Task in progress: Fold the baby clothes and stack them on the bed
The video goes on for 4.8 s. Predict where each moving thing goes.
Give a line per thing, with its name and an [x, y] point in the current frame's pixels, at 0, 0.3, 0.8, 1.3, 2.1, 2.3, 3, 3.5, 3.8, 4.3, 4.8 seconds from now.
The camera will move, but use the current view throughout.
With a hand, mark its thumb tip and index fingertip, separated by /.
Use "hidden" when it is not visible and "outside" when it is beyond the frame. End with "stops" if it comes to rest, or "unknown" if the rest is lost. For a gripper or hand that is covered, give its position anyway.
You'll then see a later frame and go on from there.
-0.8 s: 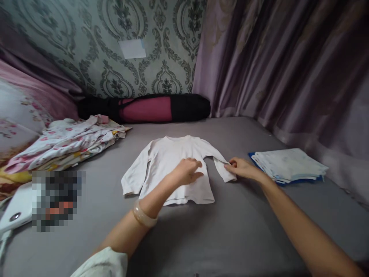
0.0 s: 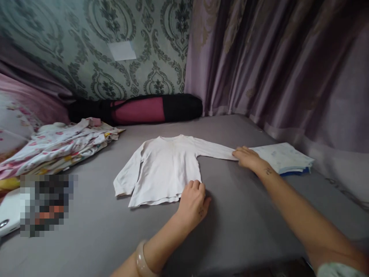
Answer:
left hand: [207, 199]/[204, 194] [203, 196]/[203, 198] [208, 192]/[209, 195] [210, 198]/[209, 196] [214, 196]/[211, 198] [221, 205]/[218, 193] [157, 188]/[162, 187] [134, 196]/[133, 191] [127, 193]/[130, 191] [84, 156]/[86, 159] [91, 165]/[90, 163]
right hand: [241, 158]/[232, 157] [233, 151]/[233, 149] [235, 147]/[234, 146] [213, 140]/[211, 142] [199, 137]/[199, 137] [194, 139]/[192, 136] [178, 143]/[183, 136] [152, 147]/[157, 141] [152, 147]/[156, 141] unknown

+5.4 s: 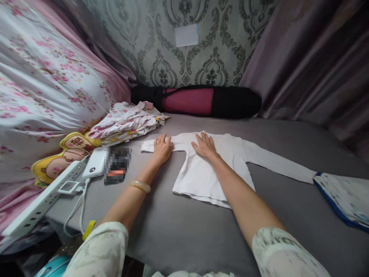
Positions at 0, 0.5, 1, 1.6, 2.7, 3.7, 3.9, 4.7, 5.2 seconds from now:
left hand: [174, 146]/[172, 140] [179, 175]/[172, 181] [187, 178]/[179, 182] [184, 181]/[179, 183] [185, 148]/[185, 151] [196, 153]/[197, 149] [204, 157]/[203, 150] [247, 199]/[240, 178] [251, 211]/[251, 192]
right hand: [193, 142]/[197, 135] [257, 172]/[253, 175] [255, 198]/[259, 206] [257, 200]/[260, 203] [180, 187]/[181, 188] [206, 160]/[205, 153] [208, 156]/[208, 149] [252, 162]/[246, 161] [251, 161]/[246, 160]

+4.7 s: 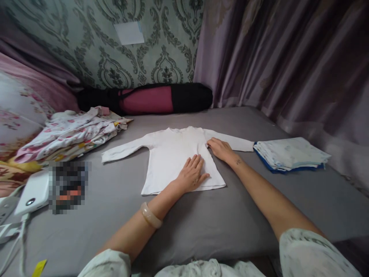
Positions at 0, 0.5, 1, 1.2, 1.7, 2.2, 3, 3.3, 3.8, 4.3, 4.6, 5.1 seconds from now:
left hand: [210, 176]/[204, 161] [212, 184]/[213, 169] [222, 207]/[223, 183] [222, 207]/[223, 182] [203, 181]/[207, 175] [171, 180]/[170, 165] [178, 144]/[174, 137] [176, 136]/[172, 130] [173, 135]/[172, 130] [167, 136]/[160, 132] [168, 139]/[161, 133] [169, 147]/[164, 140]
right hand: [211, 145]/[207, 146] [210, 144]/[207, 145] [185, 145]/[185, 139] [185, 137]/[186, 131] [186, 143]/[187, 135] [194, 179]/[189, 166] [182, 143]/[186, 136] [183, 136]/[188, 129] [176, 136]/[176, 130] [186, 134]/[192, 127] [189, 133]/[194, 128] [195, 141]/[199, 133]

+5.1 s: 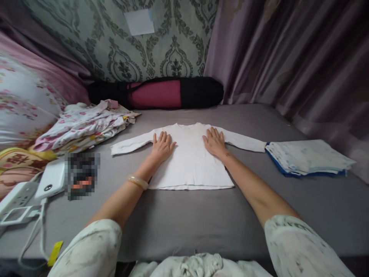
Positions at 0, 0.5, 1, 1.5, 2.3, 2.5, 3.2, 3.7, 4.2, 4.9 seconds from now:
left hand: [176, 144]/[171, 137] [190, 179]/[187, 159] [191, 180]/[187, 160] [210, 138]/[213, 136] [220, 141]/[216, 129] [221, 143]/[217, 127] [197, 128]/[194, 123] [189, 126]/[186, 129] [180, 130]/[179, 128] [177, 133]/[180, 132]
right hand: [203, 138]/[207, 131] [190, 174]/[186, 159] [230, 143]/[227, 138] [256, 141]/[255, 142] [250, 113]/[251, 115] [235, 111]/[237, 113] [219, 114]/[218, 114] [214, 112]/[205, 117] [216, 127]/[213, 127] [204, 132]/[211, 127]

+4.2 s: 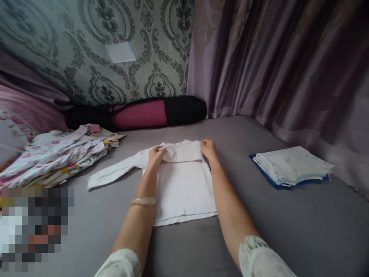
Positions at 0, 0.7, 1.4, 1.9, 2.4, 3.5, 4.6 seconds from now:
left hand: [167, 151]/[166, 147] [164, 153]/[167, 151] [176, 155]/[172, 149] [163, 152]/[165, 145] [165, 156]/[171, 151] [162, 162]/[165, 158] [108, 167]/[104, 167]
right hand: [203, 143]/[200, 142] [191, 149]/[198, 142] [186, 150]/[193, 143] [183, 151]/[187, 142] [172, 157]/[174, 148] [191, 148]/[196, 141] [155, 158]/[159, 154]

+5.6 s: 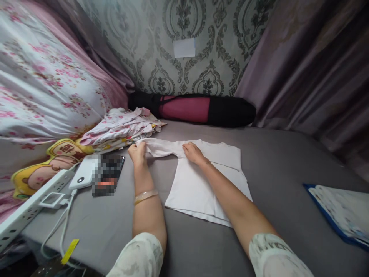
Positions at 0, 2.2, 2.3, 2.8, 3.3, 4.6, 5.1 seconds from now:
right hand: [184, 147]/[182, 148] [222, 151]/[219, 146] [224, 151]/[222, 146] [233, 152]/[231, 147] [203, 156]/[202, 148] [208, 155]/[208, 148] [214, 154]/[217, 147]

